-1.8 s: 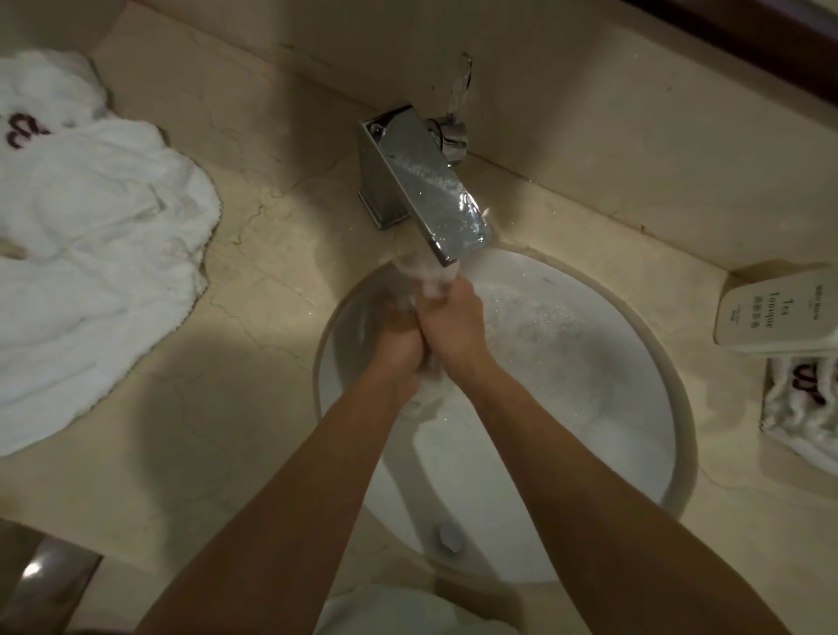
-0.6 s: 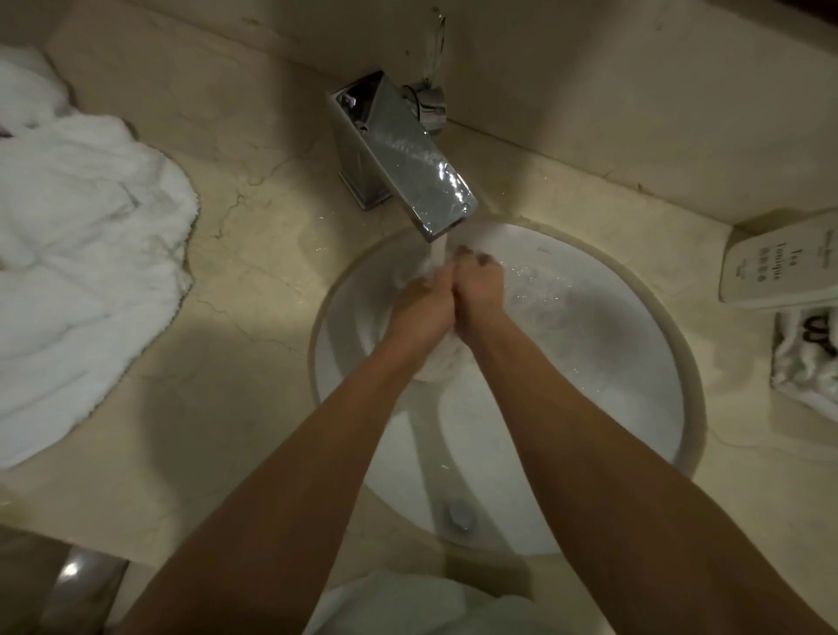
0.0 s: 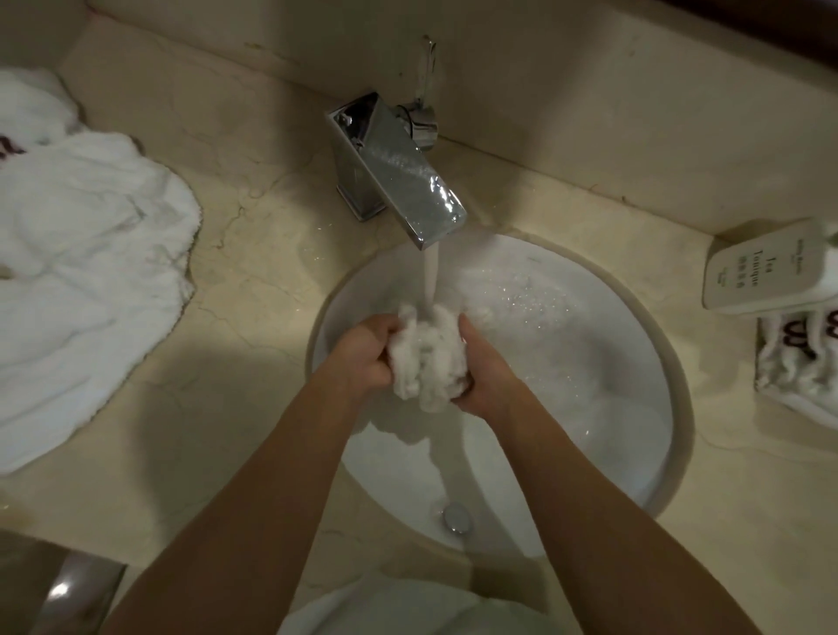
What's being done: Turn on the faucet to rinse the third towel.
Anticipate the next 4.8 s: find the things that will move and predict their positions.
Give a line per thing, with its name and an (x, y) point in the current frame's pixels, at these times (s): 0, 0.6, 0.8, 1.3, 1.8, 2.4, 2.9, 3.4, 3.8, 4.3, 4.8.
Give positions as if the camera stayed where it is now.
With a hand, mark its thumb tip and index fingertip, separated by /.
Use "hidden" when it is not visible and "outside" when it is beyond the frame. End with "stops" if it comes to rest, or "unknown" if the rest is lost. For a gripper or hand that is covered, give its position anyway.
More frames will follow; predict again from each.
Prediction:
wet white towel with flower logo: (427, 356) (407, 352) (419, 352) (426, 335) (410, 354) (403, 357) (417, 350) (422, 355) (412, 360) (433, 352) (406, 352)
left hand: (399, 320)/(422, 325) (414, 279)/(410, 283) (421, 278)/(419, 292) (407, 293)/(414, 286) (415, 285)/(427, 299) (433, 257)/(423, 279) (420, 280)/(414, 305) (415, 283)/(416, 315) (416, 302)/(432, 320) (430, 277)/(441, 290) (396, 255)/(412, 262)
right hand: (452, 306)/(418, 338) (425, 279)/(401, 290) (445, 279)/(420, 283) (441, 291)/(415, 294) (435, 300)/(400, 314) (426, 297)/(401, 316) (457, 275)/(433, 283) (445, 318)/(417, 321) (456, 309)/(416, 324) (455, 277)/(429, 297) (407, 273)/(426, 286)

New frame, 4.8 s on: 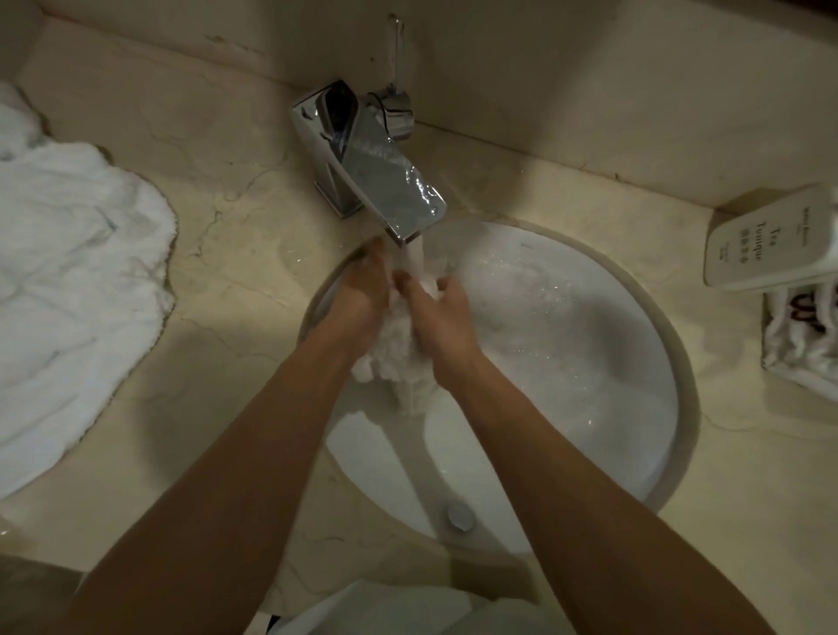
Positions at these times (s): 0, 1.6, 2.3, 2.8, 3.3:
wet white towel with flower logo: (399, 351) hidden (413, 343) (425, 348) (398, 345)

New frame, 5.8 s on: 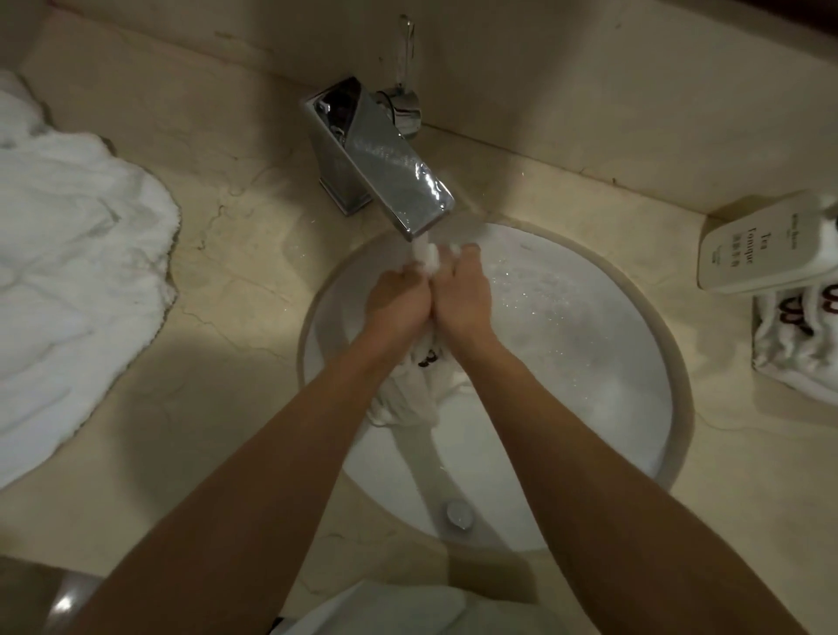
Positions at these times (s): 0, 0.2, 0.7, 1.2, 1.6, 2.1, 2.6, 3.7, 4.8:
wet white towel with flower logo: (416, 373) (405, 369) (435, 360) (417, 384) (460, 370) (417, 371) (401, 367) (591, 381) (516, 396)
left hand: (414, 268)/(429, 283) (391, 269)/(416, 276) (410, 310)/(412, 297) (417, 394)/(373, 316) (414, 319)/(410, 325) unknown
right hand: (431, 252)/(436, 254) (386, 259)/(384, 268) (504, 302)/(494, 298) (458, 357)/(461, 337) (535, 293)/(526, 303) (429, 230)/(429, 254) (402, 234)/(410, 247) (426, 410)/(471, 318) (511, 388)/(527, 337)

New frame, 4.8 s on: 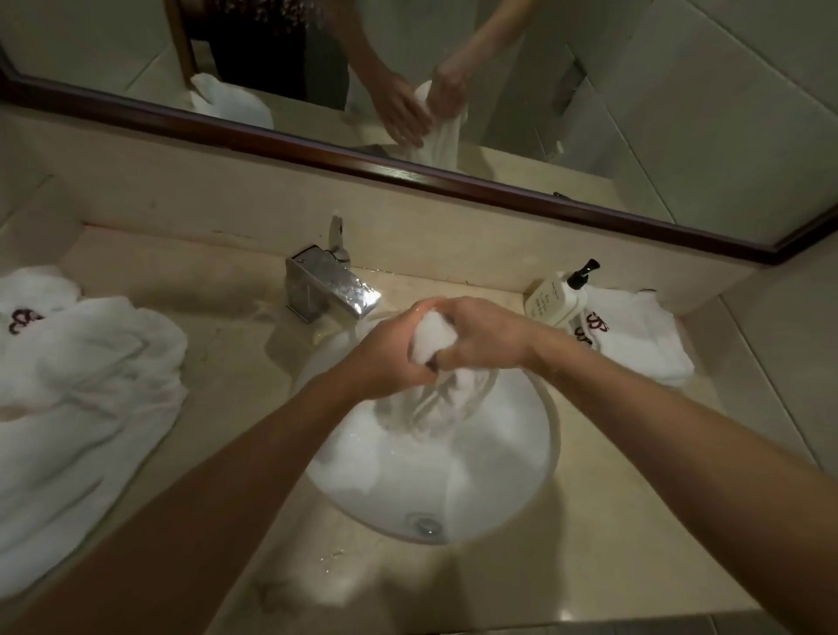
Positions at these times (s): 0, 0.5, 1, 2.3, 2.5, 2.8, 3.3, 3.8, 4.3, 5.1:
wet white towel with flower logo: (435, 373) (402, 362) (379, 354) (383, 360) (382, 369) (359, 369) (325, 352) (338, 387) (345, 392) (350, 392)
left hand: (444, 367)/(446, 297) (406, 349)/(399, 326) (374, 346)/(373, 351) (390, 368)/(390, 351) (379, 364)/(372, 370) (360, 360)/(347, 338) (332, 342)/(318, 331) (338, 383)/(329, 364) (350, 388)/(340, 367) (344, 386)/(342, 360)
right hand: (430, 362)/(431, 338) (401, 341)/(406, 320) (378, 333)/(383, 318) (374, 358)/(380, 342) (378, 352)/(387, 341) (347, 364)/(347, 353) (325, 349)/(328, 343) (344, 393)/(344, 398) (343, 387)/(347, 389) (353, 401)/(360, 393)

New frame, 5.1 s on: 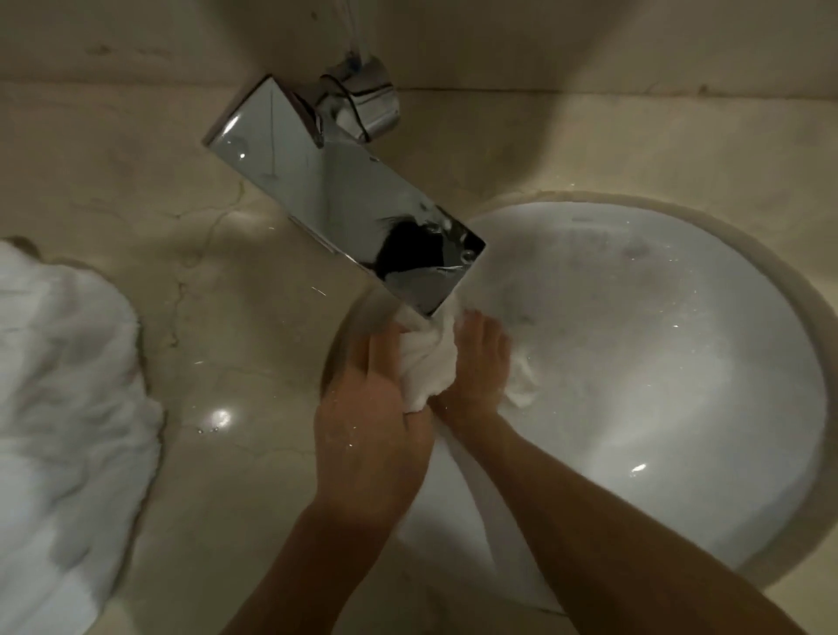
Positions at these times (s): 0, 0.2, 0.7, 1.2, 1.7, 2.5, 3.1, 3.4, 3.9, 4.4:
wet white towel with flower logo: (429, 356) (427, 339) (409, 363) (457, 365) (463, 340) (747, 448) outside (706, 454) (644, 474) (638, 483)
left hand: (414, 386)/(407, 327) (416, 381)/(395, 306) (421, 406)/(398, 357) (468, 395)/(448, 331) (480, 341)/(443, 274) (697, 399)/(691, 340) unknown
right hand: (438, 345)/(448, 327) (443, 316)/(460, 279) (407, 333)/(414, 328) (430, 387)/(468, 286) (449, 350)/(450, 257) outside/(821, 418) outside (565, 560)/(697, 344) (632, 507)/(627, 414) (714, 481)/(619, 404)

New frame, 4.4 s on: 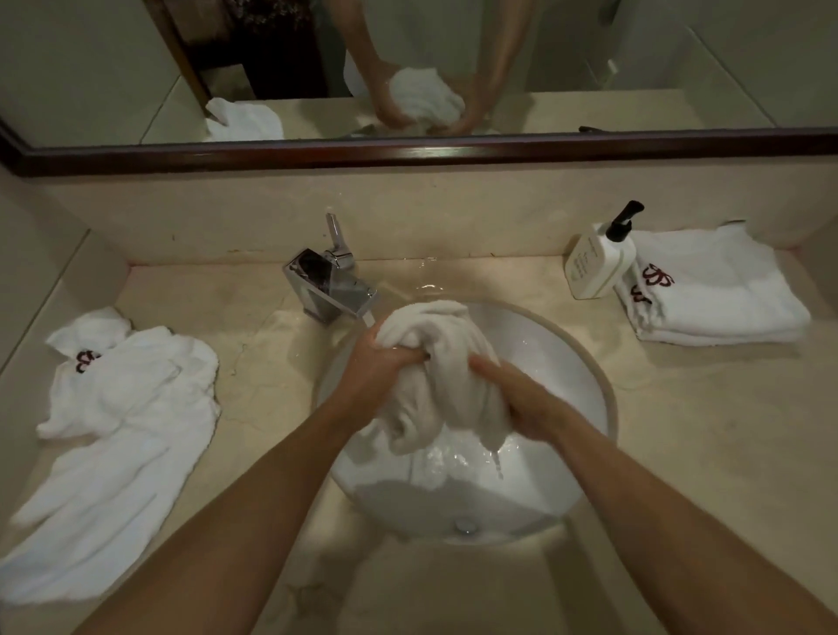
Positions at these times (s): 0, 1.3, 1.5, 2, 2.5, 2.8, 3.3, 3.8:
wet white towel with flower logo: (439, 371) (395, 387) (384, 376) (390, 372) (404, 381) (406, 380) (409, 374) (403, 393)
left hand: (431, 352)/(431, 327) (372, 349)/(396, 349) (363, 342)/(391, 342) (367, 368)/(395, 357) (399, 339)/(409, 347) (399, 333)/(410, 339) (385, 334)/(393, 345) (391, 338)/(400, 348)
right hand: (455, 354)/(444, 358) (376, 350)/(385, 346) (347, 356)/(383, 340) (370, 360)/(382, 355) (394, 369)/(386, 377) (381, 396)/(406, 374) (398, 386)/(411, 362) (378, 374)/(377, 398)

